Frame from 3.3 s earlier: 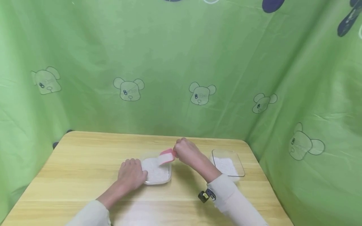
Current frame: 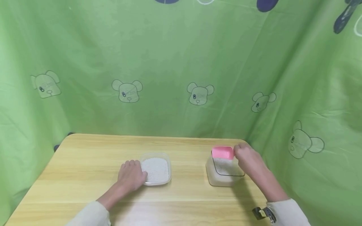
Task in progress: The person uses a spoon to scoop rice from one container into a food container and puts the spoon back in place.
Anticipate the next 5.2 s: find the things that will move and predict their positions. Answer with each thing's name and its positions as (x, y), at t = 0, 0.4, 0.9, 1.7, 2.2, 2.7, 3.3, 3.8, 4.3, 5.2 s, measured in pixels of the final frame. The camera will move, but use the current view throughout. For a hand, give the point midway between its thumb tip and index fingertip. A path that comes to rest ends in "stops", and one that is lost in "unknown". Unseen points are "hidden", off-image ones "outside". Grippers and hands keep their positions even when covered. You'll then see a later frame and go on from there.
pink plastic scoop: (223, 153) (227, 157) (228, 160) (225, 165) stops
right hand: (247, 155) (250, 155) (249, 155) (242, 161) (237, 163) (236, 165) (237, 164) (236, 167) (239, 165) (240, 166)

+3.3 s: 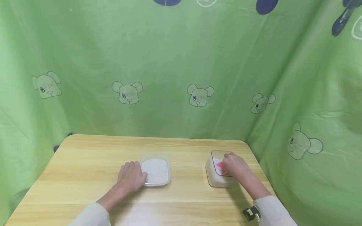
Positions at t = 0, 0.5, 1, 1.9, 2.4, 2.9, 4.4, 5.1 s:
pink plastic scoop: (222, 167) (222, 167) (222, 167) (223, 167) (224, 166) (225, 166) (227, 165) (229, 160)
right hand: (237, 165) (235, 168) (238, 166) (239, 167) (240, 167) (240, 167) (245, 167) (246, 163)

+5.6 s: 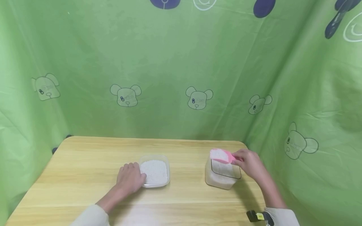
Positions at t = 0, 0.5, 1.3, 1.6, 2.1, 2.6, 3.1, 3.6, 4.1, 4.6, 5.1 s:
pink plastic scoop: (222, 156) (212, 154) (192, 154) (187, 154) (181, 155) (175, 157) (170, 159) (166, 160) (162, 158) (165, 158) (171, 160)
right hand: (239, 158) (229, 156) (210, 155) (204, 155) (198, 155) (192, 155) (187, 157) (184, 157) (180, 156) (184, 155) (189, 156)

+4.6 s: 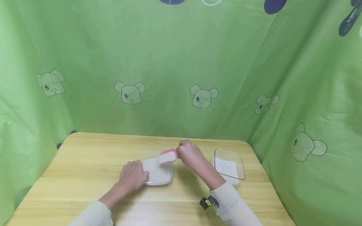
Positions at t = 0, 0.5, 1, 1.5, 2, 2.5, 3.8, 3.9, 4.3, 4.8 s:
pink plastic scoop: (169, 156) (174, 158) (175, 159) (176, 161) (179, 159) (187, 156) (215, 156) (217, 156) (224, 158) (228, 162)
right hand: (187, 154) (192, 155) (193, 155) (196, 154) (199, 154) (207, 153) (235, 155) (237, 155) (244, 158) (247, 162)

